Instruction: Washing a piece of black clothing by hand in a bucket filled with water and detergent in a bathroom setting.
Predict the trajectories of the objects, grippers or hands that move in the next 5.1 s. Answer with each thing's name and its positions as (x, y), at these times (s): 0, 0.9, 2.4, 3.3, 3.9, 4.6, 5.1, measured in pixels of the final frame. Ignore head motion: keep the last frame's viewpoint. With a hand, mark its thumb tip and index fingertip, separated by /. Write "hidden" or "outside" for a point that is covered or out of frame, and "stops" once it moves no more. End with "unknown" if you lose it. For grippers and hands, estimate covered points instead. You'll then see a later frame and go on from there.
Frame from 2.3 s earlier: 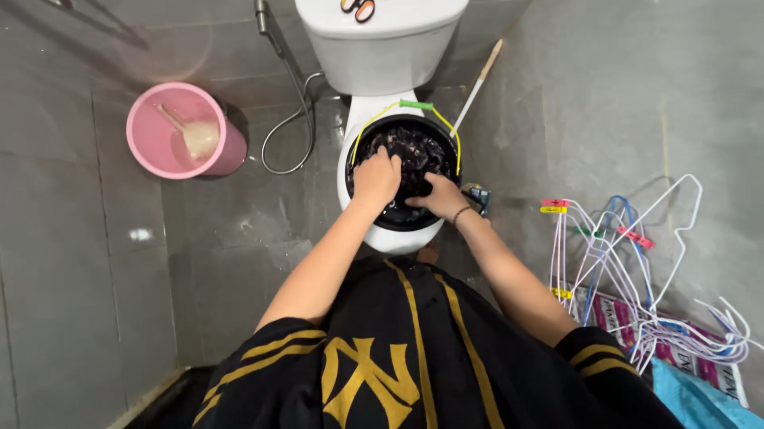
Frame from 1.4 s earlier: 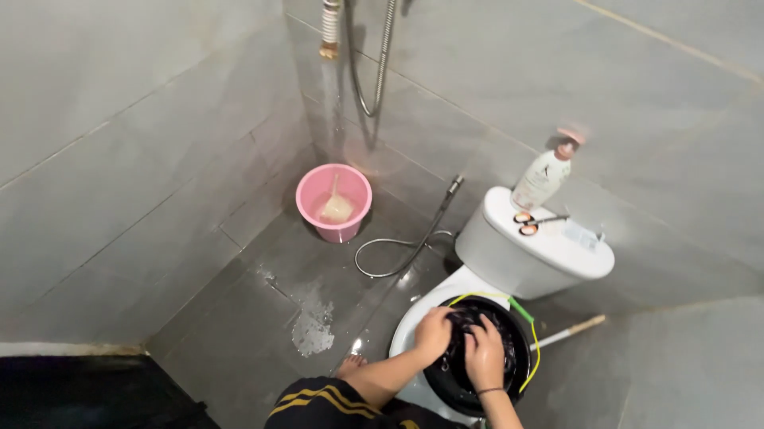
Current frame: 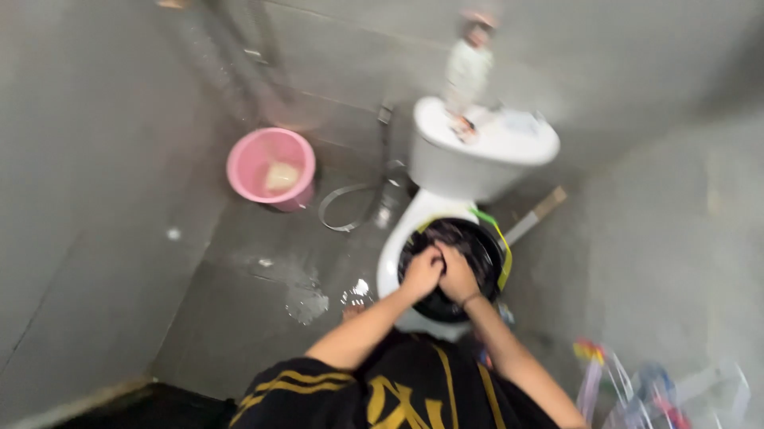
left hand: (440, 260)/(442, 254) (447, 238)/(466, 267) (445, 256)/(451, 265) (436, 259)/(451, 267) (429, 256)/(437, 265) (437, 268)/(439, 277) (428, 242)/(445, 255)
right hand: (439, 265)/(436, 241) (462, 287)/(462, 270) (462, 258)/(475, 247) (443, 266)/(457, 264) (420, 291)/(431, 282) (457, 285)/(467, 277) (413, 313)/(422, 295)

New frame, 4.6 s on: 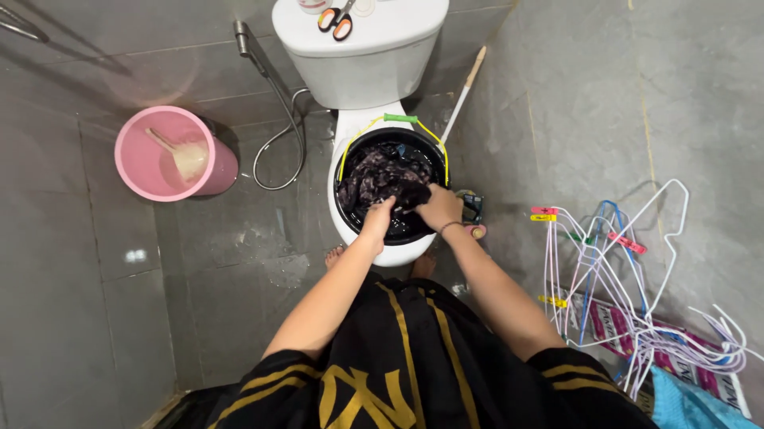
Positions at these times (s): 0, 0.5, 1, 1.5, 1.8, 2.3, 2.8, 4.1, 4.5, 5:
black patterned garment: (389, 187) (384, 195) (383, 194) (395, 197) (379, 193) (386, 204) (395, 194) (387, 197) (390, 191) (403, 146)
left hand: (391, 197)/(399, 204) (368, 175)/(392, 181) (379, 182)/(388, 190) (380, 177)/(392, 180) (388, 181)/(397, 192) (355, 171)/(387, 175) (382, 184)/(394, 183) (362, 167)/(384, 165) (372, 139)/(383, 144) (381, 60)/(398, 68)
right hand: (415, 206)/(423, 193) (362, 258)/(362, 237) (378, 210)/(391, 195) (410, 189)/(427, 168) (392, 230)/(396, 173) (394, 228)/(409, 209) (395, 202)/(403, 179) (359, 249)/(372, 230) (374, 189)/(388, 178) (376, 144)/(408, 142)

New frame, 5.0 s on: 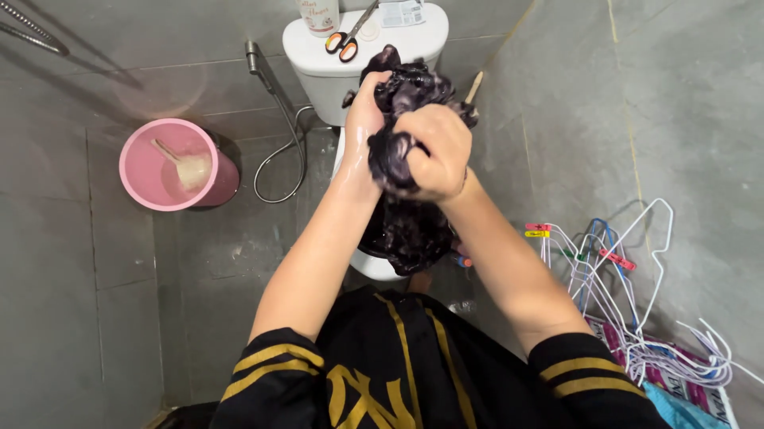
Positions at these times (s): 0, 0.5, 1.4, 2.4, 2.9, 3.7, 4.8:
black patterned garment: (406, 155) (394, 176) (409, 160) (401, 193) (395, 189) (385, 191) (392, 199)
left hand: (386, 74)/(402, 81) (364, 126)/(371, 126) (332, 101)/(352, 97) (401, 185)/(400, 166) (386, 179)/(396, 182) (386, 186)/(397, 183) (385, 185)/(387, 191)
right hand: (380, 152)/(410, 150) (401, 217)/(433, 175) (486, 144)/(501, 119) (410, 161)/(407, 145) (404, 172)/(410, 171) (384, 192)/(388, 186) (405, 199)/(406, 175)

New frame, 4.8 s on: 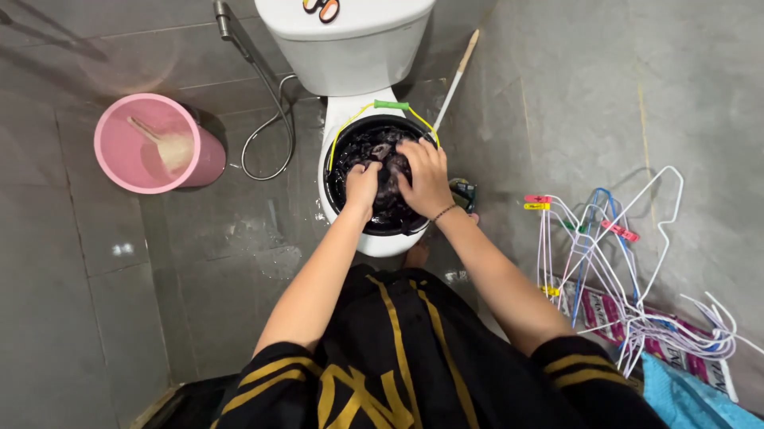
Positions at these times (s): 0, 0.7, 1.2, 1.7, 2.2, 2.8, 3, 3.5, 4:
black patterned garment: (386, 176) (388, 182) (385, 174) (378, 181) (387, 182) (383, 170) (376, 184) (365, 176) (368, 162)
left hand: (378, 162)/(381, 168) (368, 156)/(384, 164) (375, 157)/(385, 161) (337, 176)/(345, 178) (360, 166)/(364, 166) (367, 151)/(384, 164) (347, 137)/(368, 139) (358, 151)/(373, 142) (372, 166)/(363, 149)
right hand: (399, 176)/(400, 151) (355, 242)/(360, 228) (379, 189)/(389, 165) (417, 212)/(424, 203) (416, 178)/(417, 164) (373, 199)/(384, 169) (342, 253)/(349, 229) (352, 190)/(367, 174) (382, 192)/(394, 145)

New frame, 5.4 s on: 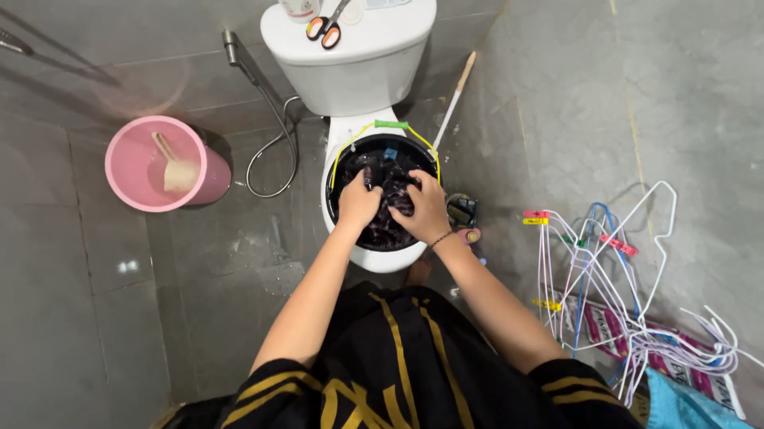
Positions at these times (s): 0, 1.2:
right hand: (392, 209)/(408, 192) (346, 242)/(358, 234)

